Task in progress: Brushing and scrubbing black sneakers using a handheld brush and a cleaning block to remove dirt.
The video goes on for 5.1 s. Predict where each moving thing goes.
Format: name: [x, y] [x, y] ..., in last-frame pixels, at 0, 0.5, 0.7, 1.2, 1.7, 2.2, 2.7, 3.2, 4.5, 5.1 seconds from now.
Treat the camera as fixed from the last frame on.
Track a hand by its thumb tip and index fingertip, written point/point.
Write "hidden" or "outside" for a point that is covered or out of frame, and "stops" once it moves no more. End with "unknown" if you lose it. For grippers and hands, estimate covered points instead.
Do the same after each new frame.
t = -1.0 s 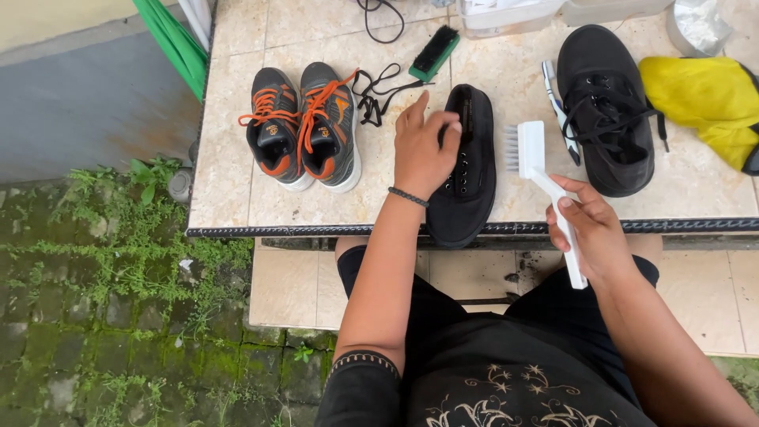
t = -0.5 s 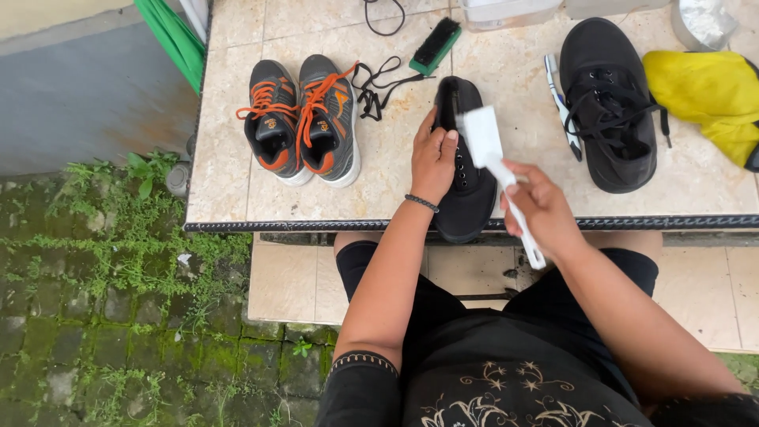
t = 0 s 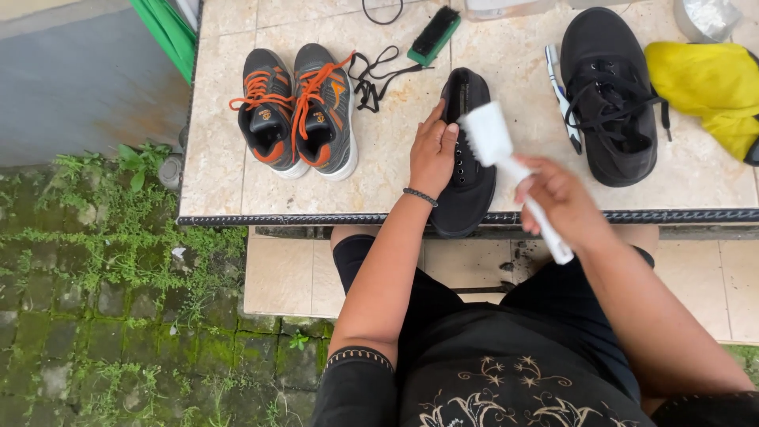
white long-handled scrub brush: [517, 174] [529, 170] [511, 220] [497, 212] [505, 137] [523, 110] [530, 190] [498, 128] [536, 140] [525, 200]
right hand: [533, 185]/[517, 162] [541, 184]/[529, 157] [522, 232]/[511, 209] [505, 227]/[496, 202] [515, 146]/[504, 124] [530, 116]/[520, 95] [537, 199]/[517, 178] [505, 133]/[497, 113] [542, 146]/[519, 133] [532, 205]/[513, 186]

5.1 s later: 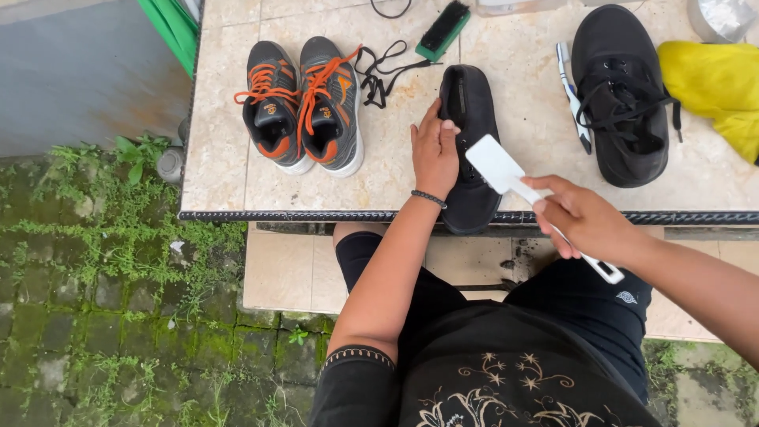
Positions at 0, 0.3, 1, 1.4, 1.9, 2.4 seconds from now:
white long-handled scrub brush: [534, 199] [533, 215] [599, 185] [649, 167] [616, 150] [601, 148]
black canvas sneaker without laces: [470, 149] [473, 148] [479, 157] [490, 159] [485, 158] [461, 146]
left hand: [447, 122]/[458, 136] [441, 118]/[452, 121] [493, 134]/[495, 84] [490, 158]/[518, 101] [500, 142]/[509, 104] [489, 143]/[506, 112]
right hand: [541, 204]/[522, 185] [542, 224]/[519, 204] [608, 199]/[597, 172] [662, 192]/[644, 174] [627, 173]/[619, 145] [610, 167]/[603, 140]

